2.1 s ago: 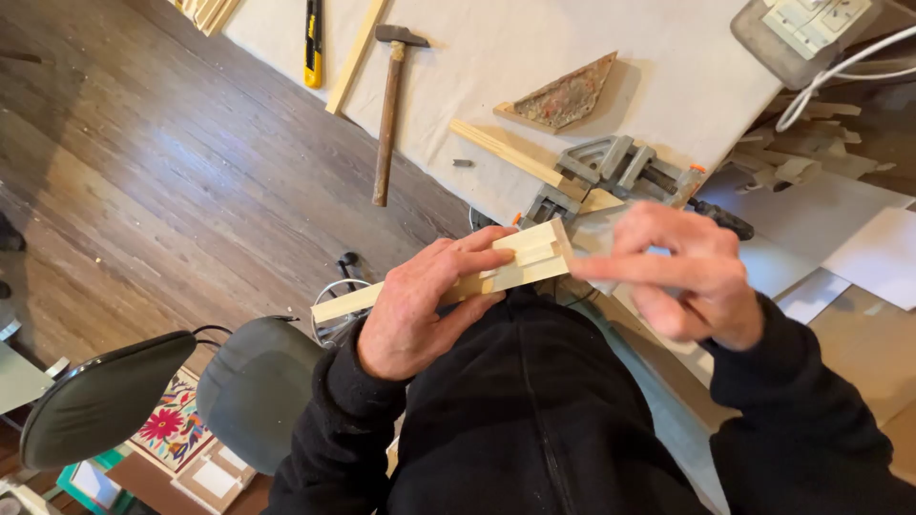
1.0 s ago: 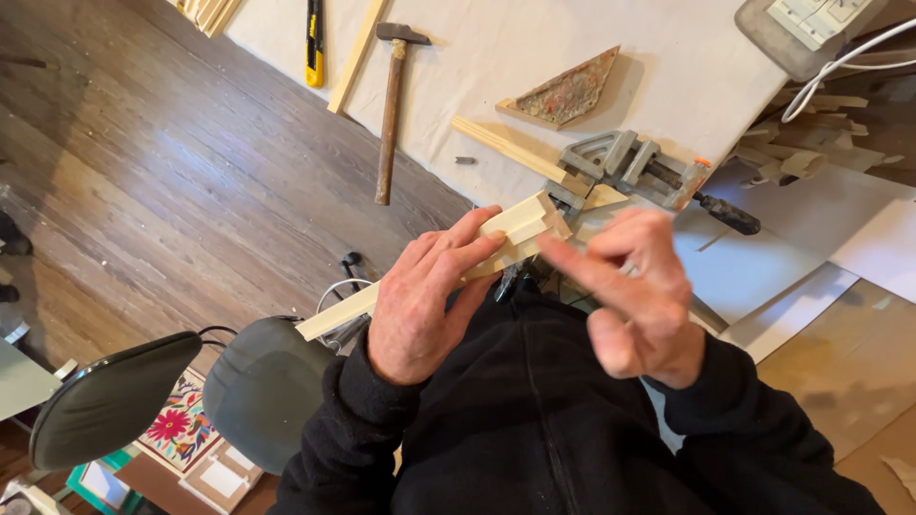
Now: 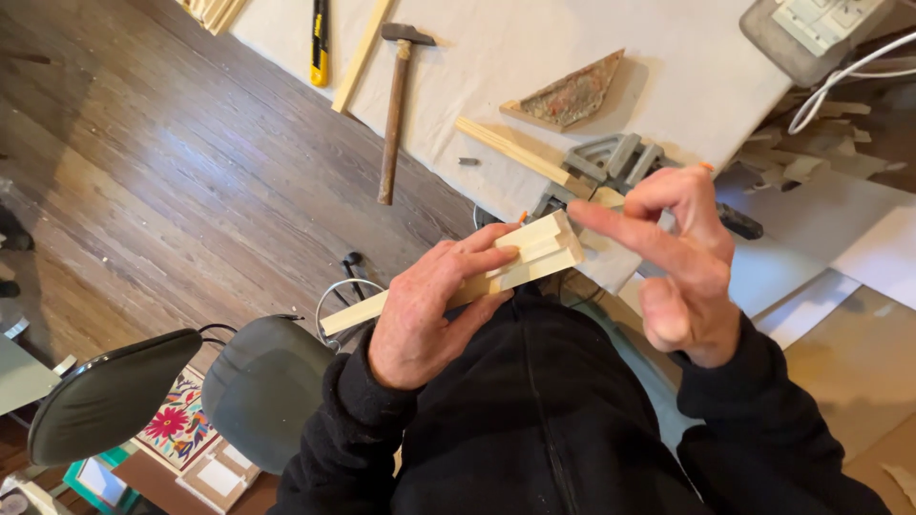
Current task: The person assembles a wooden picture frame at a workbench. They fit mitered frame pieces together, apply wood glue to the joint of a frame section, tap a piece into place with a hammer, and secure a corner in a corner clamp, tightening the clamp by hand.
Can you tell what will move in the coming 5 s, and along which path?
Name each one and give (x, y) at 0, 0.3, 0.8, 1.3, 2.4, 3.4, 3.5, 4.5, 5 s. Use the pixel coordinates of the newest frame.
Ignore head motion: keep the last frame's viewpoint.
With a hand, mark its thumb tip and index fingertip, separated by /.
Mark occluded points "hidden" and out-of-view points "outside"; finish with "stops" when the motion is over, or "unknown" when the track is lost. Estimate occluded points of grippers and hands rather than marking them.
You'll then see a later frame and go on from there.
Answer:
long mitered wooden strip: (452, 290) (451, 289) (453, 286) (452, 287) (422, 272) (431, 252) (423, 251) (472, 244) (478, 246)
short mitered wooden strip: (508, 245) (509, 241) (512, 237) (513, 239) (468, 226) (498, 224) (499, 228) (562, 241) (567, 246)
left hand: (504, 301)/(507, 253) (504, 301)/(507, 249) (502, 298)/(510, 246) (506, 297)/(511, 246) (463, 282)/(467, 231) (479, 269)/(497, 227) (478, 270)/(495, 233) (532, 269)/(567, 247) (535, 273)/(574, 252)
right hand: (639, 272)/(591, 195) (640, 281)/(591, 199) (636, 295)/(600, 216) (624, 304)/(582, 225) (669, 311)/(659, 297) (606, 322)/(609, 319) (619, 321)/(613, 325) (700, 351)/(685, 356) (745, 366)/(698, 359)

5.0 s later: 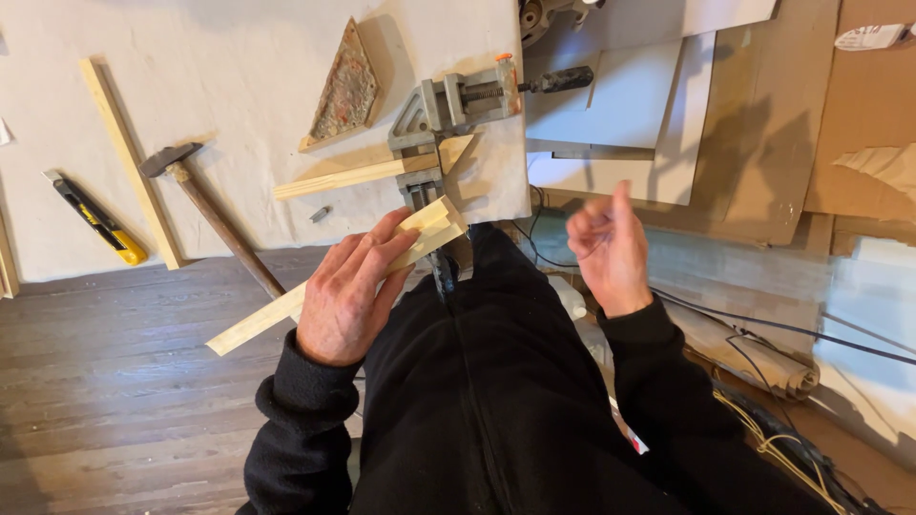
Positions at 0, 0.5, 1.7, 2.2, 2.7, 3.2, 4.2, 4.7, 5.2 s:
long mitered wooden strip: (338, 288) (340, 287) (342, 281) (412, 218) (411, 64) (418, 54) (418, 65) stops
short mitered wooden strip: (404, 229) (408, 229) (421, 228) (422, 239) (359, 178) (349, 184) (360, 181) stops
paint-stained triangular board: (343, 94) (343, 94) (343, 94) (343, 94) (343, 94) (343, 94) (390, 100) (401, 105) (401, 99)
left hand: (404, 267)/(408, 230) (406, 272)/(410, 232) (406, 266)/(415, 230) (488, 268)/(504, 245) (370, 178)/(382, 147) (377, 169)/(366, 170) (370, 125)/(370, 87) (380, 132)/(381, 92) (377, 124)/(380, 86)
right hand: (628, 188)/(595, 213) (618, 201)/(604, 205) (624, 230)/(605, 256) (429, 223)/(397, 177) (403, 51)/(403, 5) (420, 37)/outside (417, 60)/(427, 27) stops

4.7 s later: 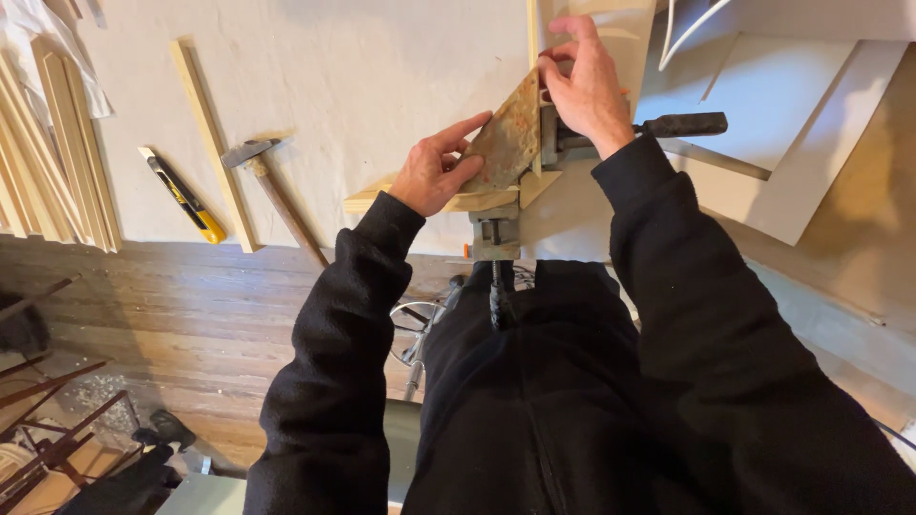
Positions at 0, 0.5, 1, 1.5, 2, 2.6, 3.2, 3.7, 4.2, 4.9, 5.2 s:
long mitered wooden strip: (535, 69) (543, 65) (539, 70) (539, 74) (472, 103) stops
short mitered wooden strip: (447, 202) (447, 202) (447, 202) (447, 202) (447, 202) (424, 204) (431, 201) (458, 199) (447, 200) (460, 204) (459, 203)
paint-stained triangular board: (505, 139) (506, 134) (507, 130) (502, 128) (491, 153) (485, 167) (486, 159) (487, 151) (482, 145) (480, 139) (481, 138)
left hand: (475, 163)/(484, 113) (473, 155)/(485, 107) (477, 154)/(486, 105) (473, 151)/(482, 106) (462, 183)/(454, 124) (404, 212)/(422, 184) (404, 215)/(414, 199) (447, 223)/(469, 202) (465, 221)/(486, 200) stops
right hand: (542, 60)/(555, 26) (539, 65)/(549, 28) (545, 59)/(562, 22) (539, 59)/(554, 24) (525, 114)/(519, 88) (512, 194)/(460, 149) (507, 179)/(468, 134) (502, 175)/(472, 126) (497, 169)/(479, 129) (510, 299)/(497, 298) (497, 314)/(509, 299)

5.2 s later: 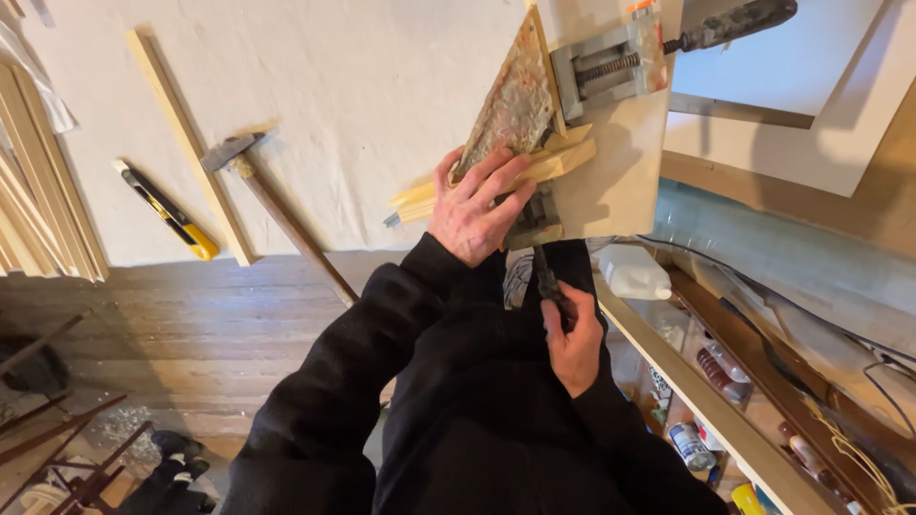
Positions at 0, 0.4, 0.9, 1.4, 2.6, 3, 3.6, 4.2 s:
long mitered wooden strip: (540, 20) (540, 20) (540, 20) (540, 20) (569, 20) (561, 12) (557, 23) (557, 23)
short mitered wooden strip: (497, 183) (496, 182) (493, 182) (496, 183) (517, 188) (521, 187) (512, 183) (513, 186)
paint-stained triangular board: (514, 106) (512, 105) (510, 107) (514, 105) (551, 96) stops
black clamp screw handle: (743, 21) (743, 21) (743, 21) (743, 21) hidden hidden (770, 2) (761, 12)
left hand: (514, 203)/(529, 182) (513, 202)/(530, 183) (511, 202)/(525, 182) (513, 203)/(527, 185) (583, 189)/(586, 152) (583, 189)/(581, 159) (574, 181)/(572, 157) (575, 184)/(574, 159)
right hand: (549, 304)/(560, 286) (553, 299)/(552, 284) (560, 293)/(539, 293) (519, 273)/(533, 288) outside outside (723, 55)/(716, 33) (749, 58)/(730, 32)

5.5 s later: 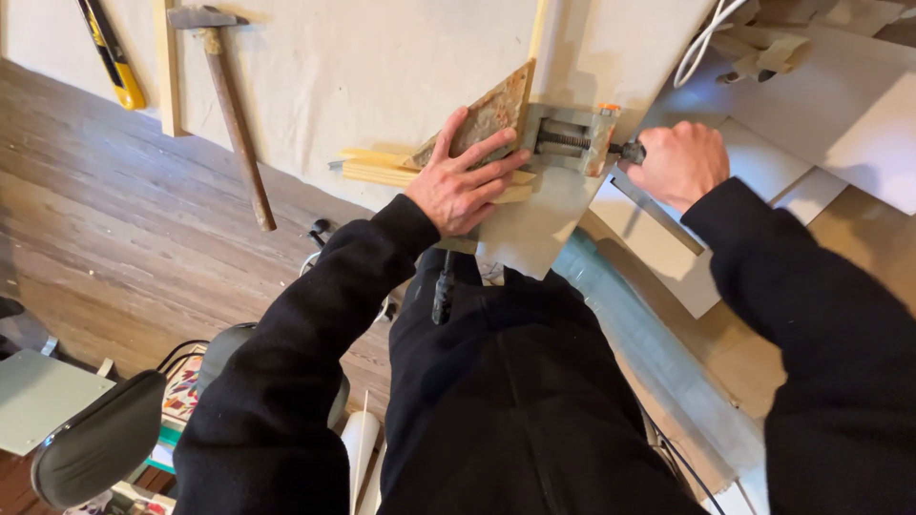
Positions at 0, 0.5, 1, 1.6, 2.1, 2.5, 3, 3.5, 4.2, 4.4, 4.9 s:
short mitered wooden strip: (435, 183) (437, 183) (488, 203) (464, 200) (454, 203) (428, 193) (422, 192) (418, 194) (420, 187) stops
black clamp screw handle: (664, 156) (670, 164) (606, 180) (606, 180) (606, 180) (606, 180) hidden hidden hidden hidden hidden
left hand: (490, 206)/(499, 182) (497, 209)/(496, 190) (488, 212)/(504, 187) (483, 213)/(501, 186) (489, 208)/(510, 177) (361, 171)/(374, 161) (367, 172)/(390, 162) (370, 171)/(389, 160) (369, 167)/(387, 155) stops
right hand: (627, 166)/(652, 159) (638, 167)/(656, 156) (480, 294)/(435, 293) (450, 289)/(467, 284) (475, 221)/(510, 205) (469, 220)/(500, 199) (476, 216)/(490, 200) (478, 217)/(486, 199) (496, 177)/(521, 185) (499, 176)/(519, 181) (503, 172)/(517, 176)

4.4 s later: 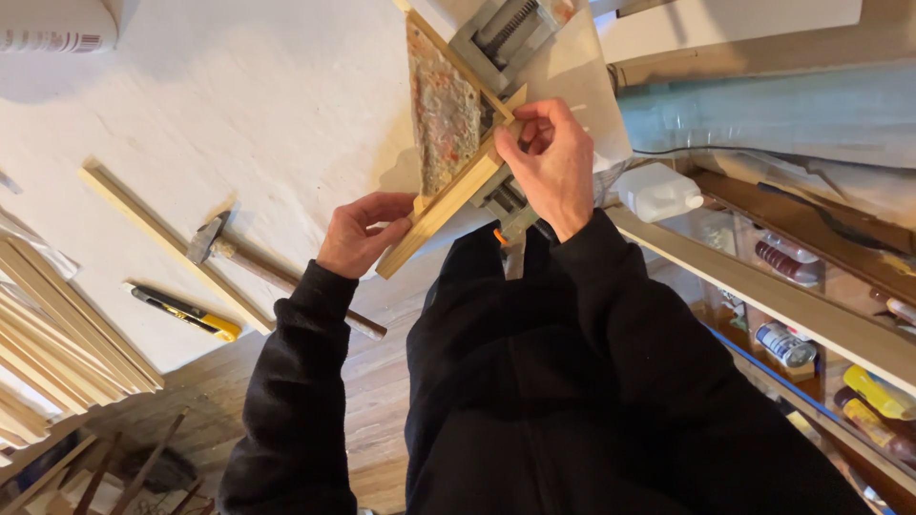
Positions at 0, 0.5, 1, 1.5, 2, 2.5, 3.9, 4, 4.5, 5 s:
short mitered wooden strip: (448, 200) (449, 198) (468, 176) (455, 197) (453, 200) (442, 203) (461, 201) (462, 200) (448, 199) (451, 199)
left hand: (405, 224)/(411, 200) (403, 221)/(407, 198) (461, 187)/(491, 135) (468, 176)/(493, 117) (465, 183)/(499, 123) (465, 185)/(486, 120) (468, 185)/(494, 127) (470, 186)/(496, 129) (467, 188)/(481, 137) (469, 188)/(487, 134)
right hand: (498, 130)/(519, 116) (499, 124)/(515, 114) (497, 126)/(513, 119) (500, 125)/(513, 121) (523, 106)/(513, 115) (504, 126)/(511, 122) (556, 240)/(581, 210) (523, 191)/(553, 159) (494, 144)/(504, 125) (504, 143)/(508, 131)

